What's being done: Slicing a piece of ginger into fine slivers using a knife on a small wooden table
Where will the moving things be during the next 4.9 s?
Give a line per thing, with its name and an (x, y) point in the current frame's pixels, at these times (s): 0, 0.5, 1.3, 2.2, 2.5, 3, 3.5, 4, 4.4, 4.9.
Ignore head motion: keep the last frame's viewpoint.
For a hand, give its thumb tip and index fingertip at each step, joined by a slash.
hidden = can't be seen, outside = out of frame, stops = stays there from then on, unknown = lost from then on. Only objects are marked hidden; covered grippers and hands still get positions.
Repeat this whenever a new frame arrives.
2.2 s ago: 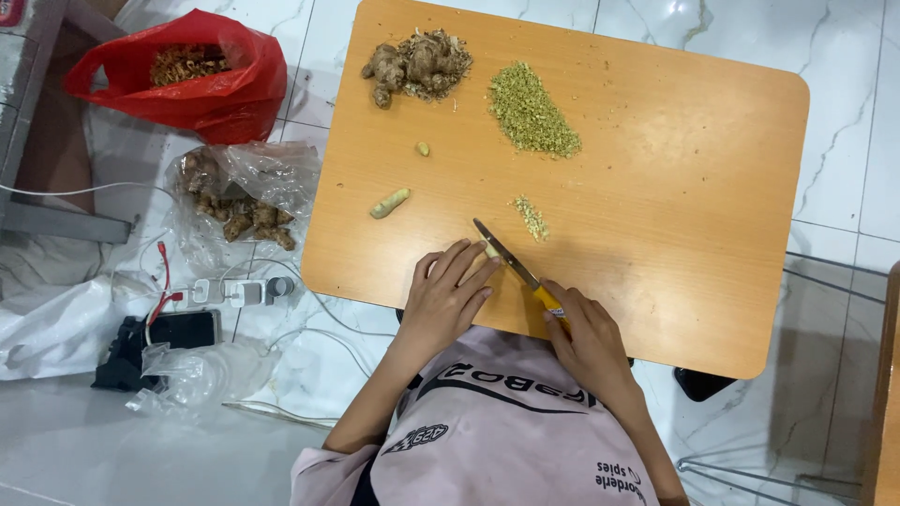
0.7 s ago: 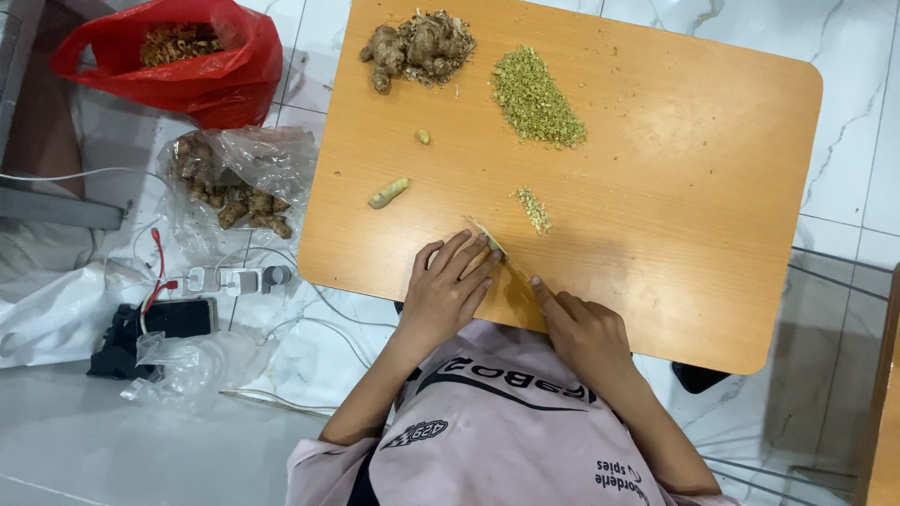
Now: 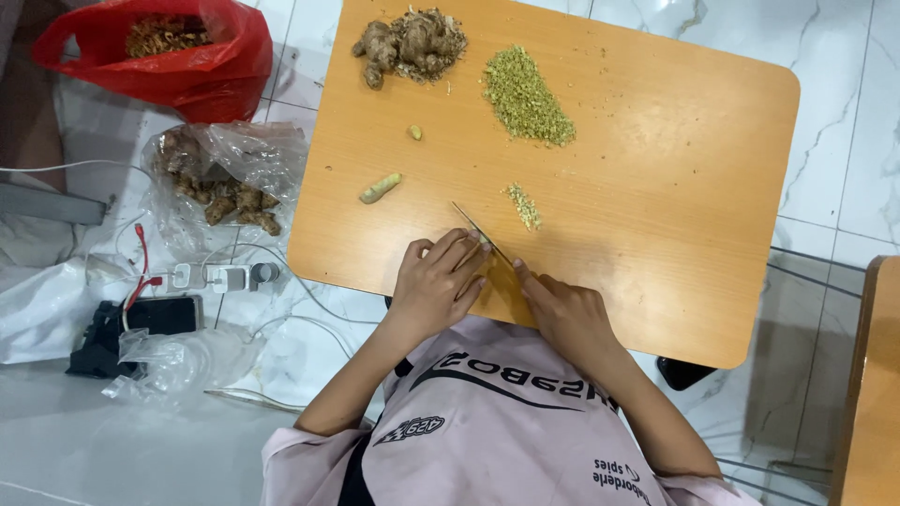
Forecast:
yellow-handled knife: (505, 259) (533, 288) (559, 278) (552, 298) (585, 260) (561, 266) (542, 280) stops
pale peeled ginger slice: (484, 242) (479, 233) (477, 237) (435, 215) stops
thin ginger sliver: hidden hidden hidden (499, 287) (508, 282) (499, 251) (505, 247) stops
left hand: (488, 277)/(492, 251) (473, 271)/(482, 244) (487, 262)/(488, 248) (485, 244)/(483, 231) (509, 279)/(514, 265) (500, 260)/(501, 255) (497, 264)/(507, 261) (501, 266)/(508, 254) (500, 265)/(507, 255) (491, 263)/(508, 252)
right hand: (525, 287)/(515, 270) (563, 332)/(555, 296) (575, 319)/(574, 288) (569, 337)/(567, 304) (594, 305)/(598, 275) (579, 296)/(573, 270) (564, 309)/(556, 288) (565, 307)/(556, 295) (566, 306)/(556, 296) (566, 302)/(556, 285)

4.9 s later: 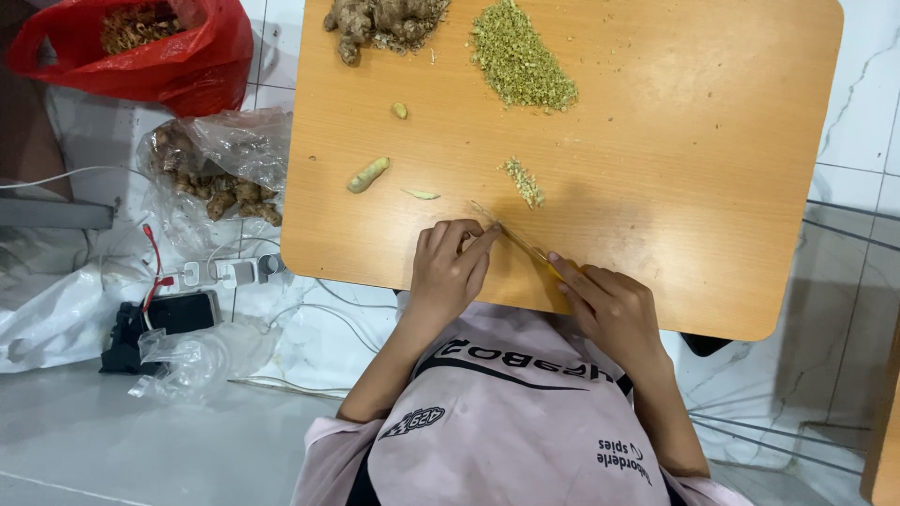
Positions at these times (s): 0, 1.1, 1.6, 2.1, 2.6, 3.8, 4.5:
yellow-handled knife: (533, 253) (532, 252) (519, 245) (525, 237) (523, 247) (514, 237) (511, 252)
thin ginger sliver: (498, 229) (506, 245) (502, 242) (503, 231) (497, 232) (495, 232) (489, 239)
right hand: (565, 279)/(553, 262) (556, 284)/(547, 261) (542, 277)/(530, 257) (551, 269)/(543, 245) (546, 277)/(535, 258) (541, 270)/(529, 243) (529, 285)/(523, 268)

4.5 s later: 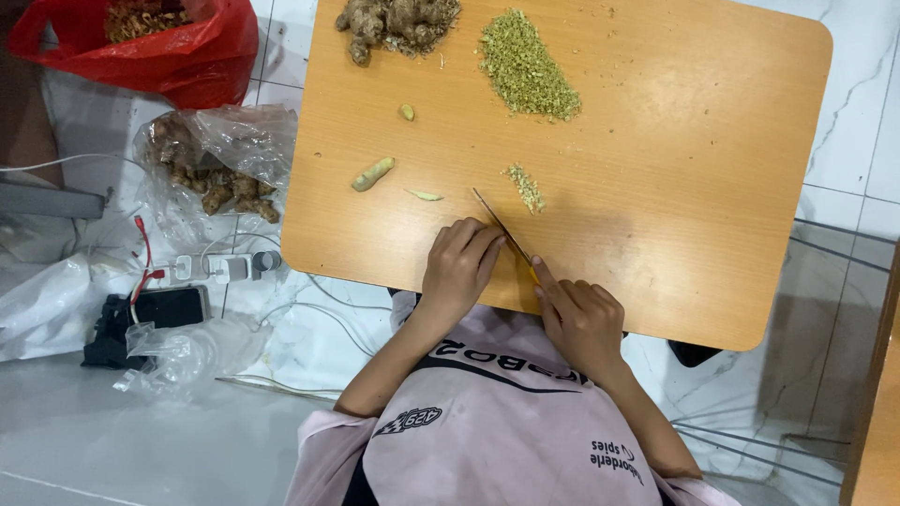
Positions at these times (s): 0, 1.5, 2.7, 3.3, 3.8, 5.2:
yellow-handled knife: (522, 252) (517, 241) (525, 245) (523, 227) (526, 240) (521, 241)
left hand: (504, 237)/(502, 236) (498, 239)/(505, 239) (500, 238)/(501, 219) (501, 239)/(498, 226) (499, 237)/(507, 232) (494, 235)/(498, 205)
right hand: (538, 285)/(533, 268) (539, 271)/(529, 249) (546, 274)/(537, 257) (541, 260)/(536, 236) (545, 269)/(536, 247) (540, 273)/(532, 252)

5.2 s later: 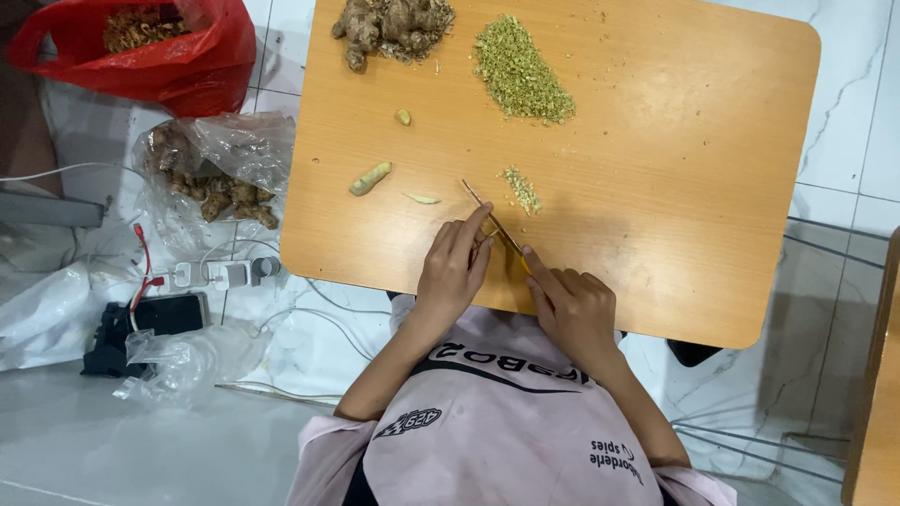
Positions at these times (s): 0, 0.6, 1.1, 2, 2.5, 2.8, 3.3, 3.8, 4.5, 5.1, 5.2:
yellow-handled knife: (513, 243) (509, 226) (515, 243) (514, 223) (511, 248) (508, 243) (520, 232) (512, 250) (533, 234) (514, 251) (511, 247)
left hand: (487, 238)/(490, 208) (488, 238)/(489, 210) (492, 239)/(496, 234) (488, 240)/(498, 236) (487, 236)/(493, 233) (487, 238)/(493, 238) (490, 238)/(495, 233) (490, 238)/(493, 238) (487, 240)/(485, 218) (485, 241)/(493, 226) (486, 241)/(495, 226)
right hand: (533, 274)/(525, 253) (525, 252)/(517, 232) (534, 274)/(529, 250) (532, 253)/(527, 232) (532, 278)/(523, 254) (528, 273)/(519, 253) (538, 267)/(532, 238) (531, 282)/(522, 259) (550, 266)/(545, 240) (536, 281)/(527, 261) (533, 275)/(524, 255)

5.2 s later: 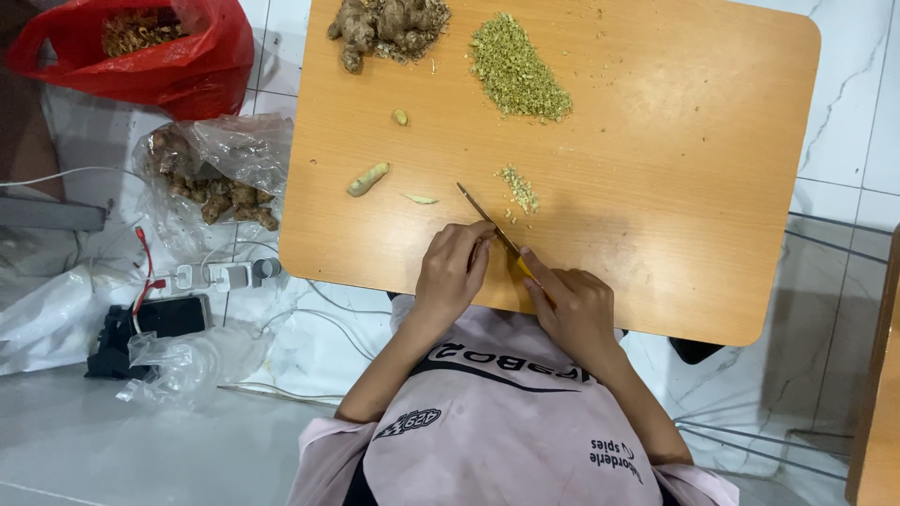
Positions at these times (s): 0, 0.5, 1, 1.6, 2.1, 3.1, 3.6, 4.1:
yellow-handled knife: (510, 246) (514, 248) (509, 242) (518, 249) (512, 232) (523, 222) (524, 236) (524, 226)
thin ginger sliver: (491, 233) (493, 236) (495, 234) (494, 234) (497, 231) (500, 222) stops
left hand: (486, 240)/(494, 226) (488, 239)/(488, 226) (492, 238)/(489, 235) (490, 236)/(487, 240) (493, 237)/(489, 247) (495, 238)/(503, 226) (491, 238)/(500, 228) (500, 242)/(508, 226)
right hand: (532, 274)/(524, 255) (532, 280)/(525, 255) (530, 271)/(522, 251) (540, 280)/(531, 260) (534, 263)/(522, 243) (546, 250)/(537, 228) (546, 262)/(535, 242) (545, 258)/(539, 235)

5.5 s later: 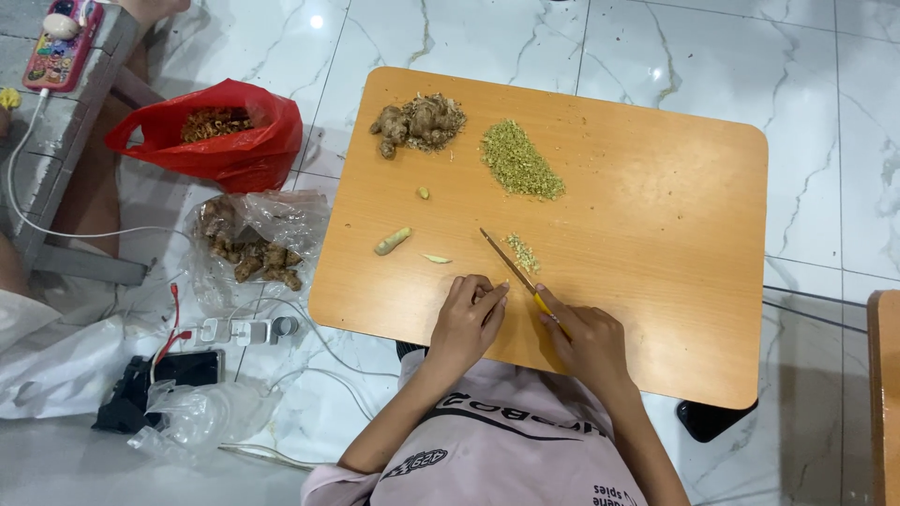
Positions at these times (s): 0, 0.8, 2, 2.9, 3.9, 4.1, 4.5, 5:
yellow-handled knife: (526, 282) (524, 294) (540, 285) (538, 283) (560, 319) (554, 317) (565, 282) (647, 271)
left hand: (504, 298)/(509, 290) (503, 301)/(503, 291) (520, 296)/(517, 280) (523, 285)/(522, 288) (446, 277)/(450, 259) (426, 282)/(427, 266) (429, 279)/(428, 266) (487, 300)/(496, 287)
right hand: (545, 317)/(539, 291) (547, 321)/(538, 301) (554, 323)/(556, 296) (551, 320)/(554, 291) (581, 347)/(577, 319) (575, 346)/(572, 321) (575, 322)/(585, 292) (653, 299)/(637, 268)

